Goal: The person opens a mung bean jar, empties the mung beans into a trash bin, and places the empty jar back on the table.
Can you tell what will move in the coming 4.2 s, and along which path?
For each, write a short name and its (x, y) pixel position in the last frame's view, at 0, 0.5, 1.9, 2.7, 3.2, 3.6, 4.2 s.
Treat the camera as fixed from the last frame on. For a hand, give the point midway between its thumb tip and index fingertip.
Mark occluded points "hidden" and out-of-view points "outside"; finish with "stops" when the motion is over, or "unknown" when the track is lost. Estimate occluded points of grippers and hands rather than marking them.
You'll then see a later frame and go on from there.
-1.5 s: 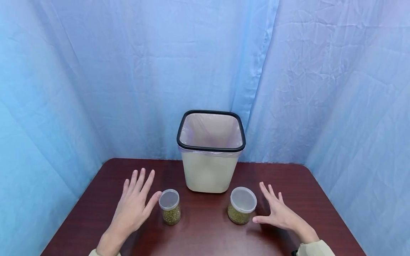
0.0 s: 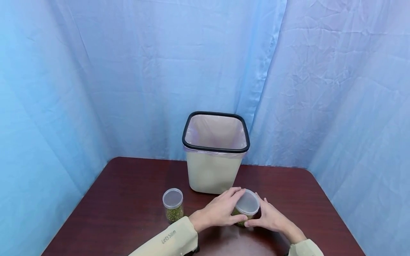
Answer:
wide clear plastic mung bean jar: (245, 211) (245, 211) (231, 222) (226, 225) stops
round translucent jar lid: (248, 201) (247, 201) (220, 220) (216, 223) stops
left hand: (247, 202) (246, 202) (227, 220) (223, 225) stops
right hand: (247, 206) (246, 208) (228, 220) (224, 224) stops

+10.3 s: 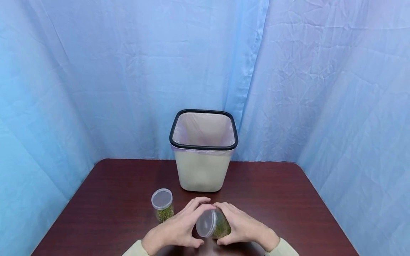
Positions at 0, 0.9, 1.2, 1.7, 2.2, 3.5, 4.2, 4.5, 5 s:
round translucent jar lid: (206, 223) (206, 220) (206, 221) (206, 221) (205, 220) (200, 220) (191, 227) (190, 229) (189, 233)
left hand: (211, 224) (212, 217) (213, 222) (212, 220) (213, 219) (206, 216) (197, 225) (195, 227) (193, 231)

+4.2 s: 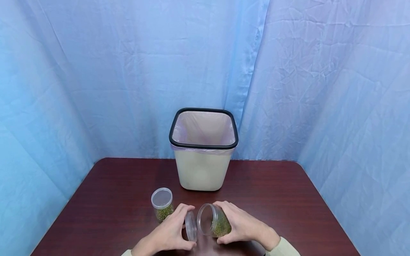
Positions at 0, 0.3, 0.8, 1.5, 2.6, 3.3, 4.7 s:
wide clear plastic mung bean jar: (215, 221) (215, 221) (215, 221) (215, 221) (215, 221) (214, 220) (247, 169)
round translucent jar lid: (191, 227) (190, 229) (189, 233) stops
left hand: (197, 224) (195, 226) (193, 230) (191, 232) (193, 233) (194, 234) (188, 162)
right hand: (215, 222) (215, 221) (215, 222) (215, 222) (215, 222) (214, 221) (246, 170)

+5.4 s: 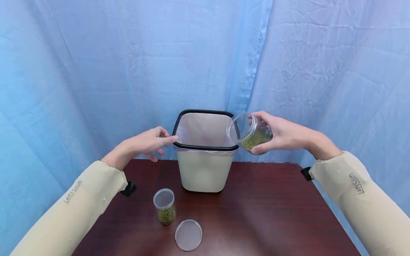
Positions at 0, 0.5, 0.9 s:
wide clear plastic mung bean jar: (250, 132) (235, 123) (224, 116)
right hand: (251, 134) (238, 120) (226, 115)

